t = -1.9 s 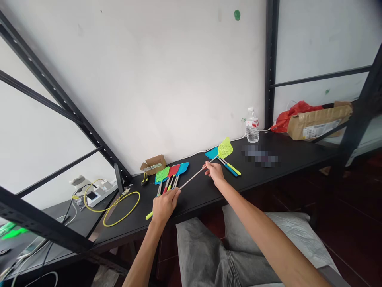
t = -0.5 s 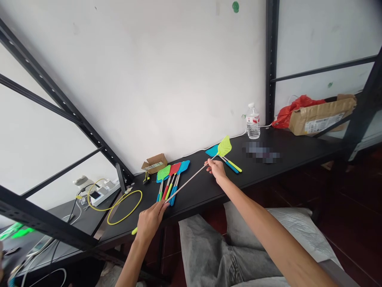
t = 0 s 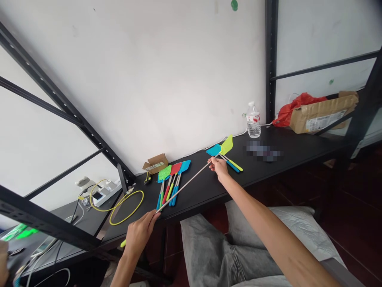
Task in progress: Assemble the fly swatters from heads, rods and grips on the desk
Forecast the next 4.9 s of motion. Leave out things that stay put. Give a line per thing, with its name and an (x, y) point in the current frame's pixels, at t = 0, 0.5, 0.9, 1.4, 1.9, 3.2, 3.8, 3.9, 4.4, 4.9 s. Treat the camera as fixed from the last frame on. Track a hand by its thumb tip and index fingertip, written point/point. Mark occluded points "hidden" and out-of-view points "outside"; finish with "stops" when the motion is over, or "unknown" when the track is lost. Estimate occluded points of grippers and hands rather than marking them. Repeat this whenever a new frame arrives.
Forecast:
lime-green telescopic fly swatter: (186, 183) (181, 188) (178, 192) (181, 184) (223, 148) (224, 156) (217, 150) (219, 152) (218, 137) (212, 129)
left hand: (157, 217)/(157, 212) (145, 227)/(144, 222) (139, 235)/(138, 230) (136, 232)/(134, 228) (190, 184)/(188, 184) (164, 190)/(163, 188) (169, 193)/(170, 191) (173, 193)/(173, 191) (182, 184)/(182, 185) (193, 177)/(192, 181)
right hand: (210, 156)/(208, 161) (210, 156)/(209, 161) (211, 156)/(209, 161) (218, 145)/(215, 151) (224, 142)/(221, 145) (228, 149)/(226, 151) (212, 151)/(211, 154) (213, 151)/(213, 154) (213, 142)/(213, 147) (198, 152)/(198, 156)

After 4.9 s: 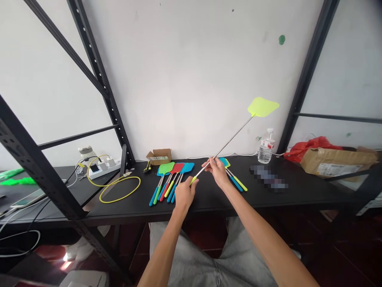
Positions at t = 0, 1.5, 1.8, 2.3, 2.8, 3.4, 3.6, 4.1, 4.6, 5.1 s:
lime-green telescopic fly swatter: (230, 140) (236, 148) (238, 142) (237, 141) (235, 142) (230, 148) (223, 155) (218, 155) (217, 154) (207, 162)
left hand: (196, 181)/(194, 185) (198, 182)/(190, 192) stops
right hand: (211, 159)/(209, 162) (241, 137)/(237, 143) (237, 137)/(233, 143) (232, 140)/(228, 147) (228, 144)/(224, 150) (221, 153)/(216, 157) (211, 163)/(206, 167) (208, 165)/(204, 164) (236, 137)/(235, 136) (221, 150)/(219, 147)

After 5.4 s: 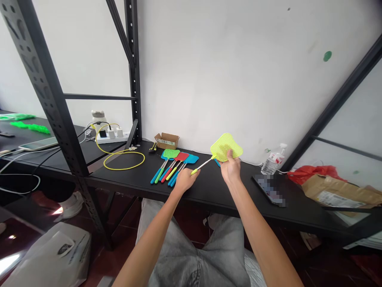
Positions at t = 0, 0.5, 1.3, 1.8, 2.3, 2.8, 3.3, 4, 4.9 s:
lime-green telescopic fly swatter: (215, 156) (214, 158) (212, 154) (220, 156) (224, 170) stops
blue telescopic fly swatter: (184, 166) (184, 166) (184, 166) (184, 166) (184, 166) (184, 166) (186, 163) (197, 162) (215, 168)
left hand: (200, 170)/(190, 179) (200, 170)/(190, 180) (198, 170)/(195, 179) (202, 175)/(198, 178) (202, 175)/(198, 181) (202, 177)/(199, 180) (185, 170)/(180, 168) (193, 170)/(190, 170) (208, 176)/(204, 176)
right hand: (230, 149)/(227, 147) (229, 151)/(227, 148) (200, 168)/(197, 166) (219, 167)/(217, 166) (229, 175)/(227, 174) (213, 182)/(212, 184) (213, 182)/(213, 185) (214, 179)/(212, 181) (216, 163)/(212, 167)

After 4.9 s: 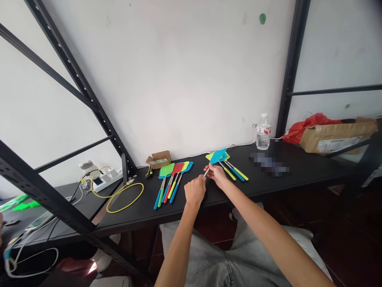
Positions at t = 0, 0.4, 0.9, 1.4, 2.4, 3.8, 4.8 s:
blue telescopic fly swatter: (210, 167) (211, 167) (208, 169) (209, 167) (212, 160) (206, 169) (195, 175)
left hand: (205, 179)/(202, 180) (202, 179)/(200, 182) (186, 187)/(185, 190) (188, 186)/(187, 186) (203, 177)/(201, 181) (205, 175)/(201, 173) (176, 187)/(174, 189)
right hand: (208, 163)/(206, 168) (209, 162)/(208, 167) (214, 159)/(212, 165) (209, 162)/(205, 167) (206, 164)/(203, 172) (211, 161)/(206, 167) (217, 158)/(213, 164)

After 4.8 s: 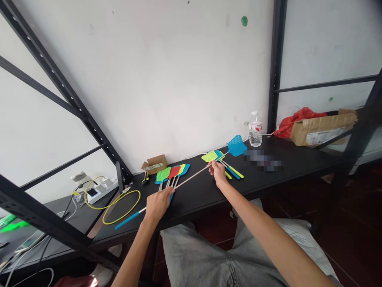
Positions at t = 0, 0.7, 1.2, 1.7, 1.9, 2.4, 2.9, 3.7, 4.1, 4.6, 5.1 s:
blue telescopic fly swatter: (191, 178) (194, 177) (195, 177) (196, 176) (197, 175) (203, 173) (210, 168) (213, 166) (213, 166) (212, 164) (206, 165)
left hand: (173, 191)/(171, 193) (141, 214)/(140, 211) (135, 218)/(136, 213) (138, 215)/(138, 211) (142, 213)/(142, 210) (160, 206)/(160, 204) (181, 197)/(179, 198) (194, 188)/(190, 195) stops
right hand: (212, 158)/(208, 165) (221, 156)/(217, 163) (224, 156)/(220, 163) (222, 156)/(219, 163) (222, 156)/(218, 163) (221, 156)/(216, 163) (217, 157)/(214, 163) (215, 158)/(213, 164) (214, 159)/(212, 165) (211, 161)/(210, 166) (201, 167)/(199, 172)

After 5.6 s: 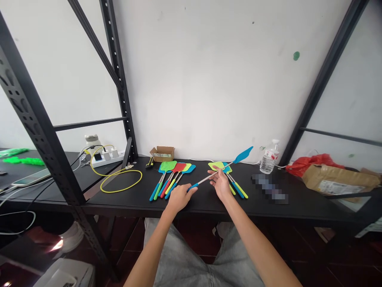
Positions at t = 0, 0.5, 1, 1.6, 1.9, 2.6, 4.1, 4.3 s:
blue telescopic fly swatter: (218, 171) (226, 170) (222, 170) (214, 176) (214, 176) (217, 162) (221, 176) (221, 176)
right hand: (220, 169)/(214, 168) (247, 158)/(239, 160) (232, 160)/(226, 164) (219, 171)/(213, 170) (217, 172)/(212, 169) (213, 168)/(212, 169) unknown

